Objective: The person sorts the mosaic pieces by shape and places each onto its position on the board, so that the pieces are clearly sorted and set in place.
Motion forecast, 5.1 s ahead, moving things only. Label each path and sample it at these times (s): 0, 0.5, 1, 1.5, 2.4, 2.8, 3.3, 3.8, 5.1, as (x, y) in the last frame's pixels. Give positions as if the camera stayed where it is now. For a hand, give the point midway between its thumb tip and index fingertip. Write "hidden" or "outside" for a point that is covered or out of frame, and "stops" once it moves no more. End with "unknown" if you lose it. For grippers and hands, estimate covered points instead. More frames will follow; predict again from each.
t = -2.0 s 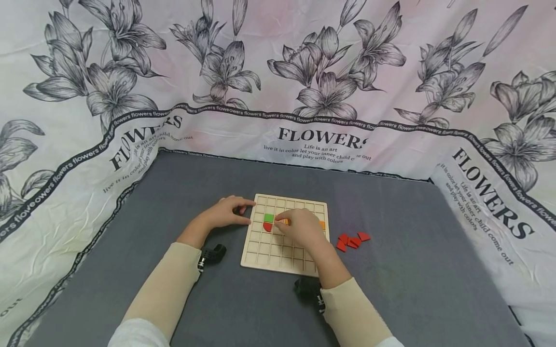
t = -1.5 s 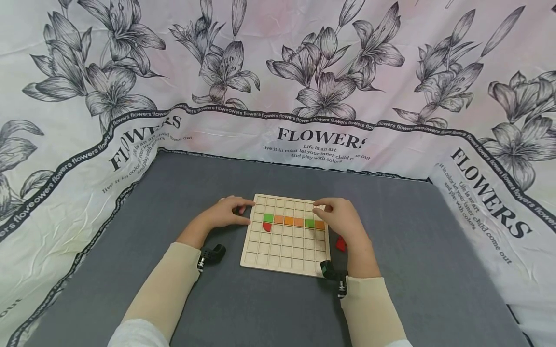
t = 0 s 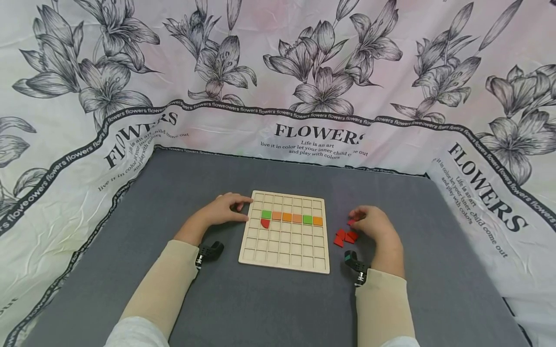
red quarter-circle mosaic piece: (352, 223) (350, 225) (347, 216) (338, 198) (287, 211) (278, 221) stops
right hand: (355, 220) (355, 228) (352, 217) (345, 201) (296, 213) (285, 223) (286, 229) (282, 227) (352, 229)

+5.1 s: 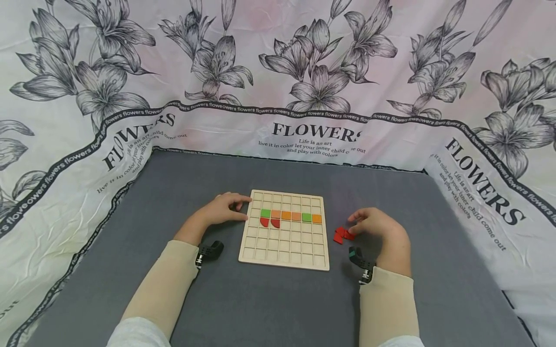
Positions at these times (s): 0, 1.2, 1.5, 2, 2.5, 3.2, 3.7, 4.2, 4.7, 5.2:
red quarter-circle mosaic piece: (352, 232) (351, 216) (349, 205) (313, 203) (291, 216) (285, 224) stops
right hand: (351, 227) (356, 218) (354, 206) (321, 205) (297, 216) (292, 228) (297, 220) (336, 216) (348, 233) (354, 224)

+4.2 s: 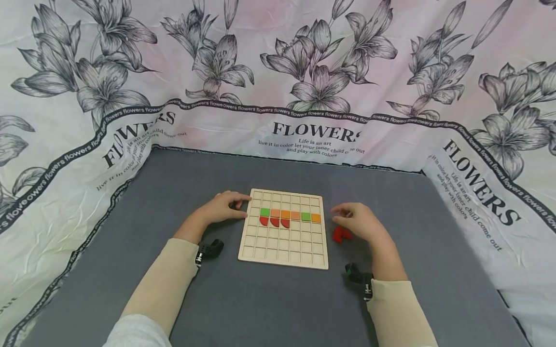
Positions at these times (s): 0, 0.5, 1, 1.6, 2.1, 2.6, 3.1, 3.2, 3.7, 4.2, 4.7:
red quarter-circle mosaic piece: (347, 235) (345, 231) (347, 226) (348, 207) (317, 205) (297, 224) stops
right hand: (336, 215) (347, 233) (353, 224) (353, 208) (323, 208) (306, 225) (303, 228) (303, 227) (329, 214) (341, 231) (343, 226)

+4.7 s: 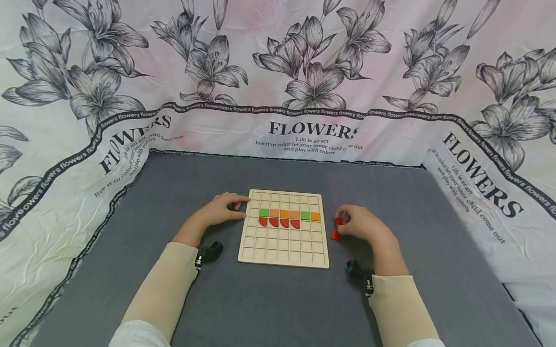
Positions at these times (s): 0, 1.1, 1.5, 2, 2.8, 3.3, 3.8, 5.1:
red quarter-circle mosaic piece: (339, 222) (312, 208) (307, 224) stops
red quarter-circle mosaic piece: (334, 236) (334, 236) hidden hidden (334, 234) (344, 215) (342, 221) (317, 226)
right hand: (342, 224) (318, 210) (314, 224) (314, 227) (335, 232) (342, 220) (349, 223) (323, 227)

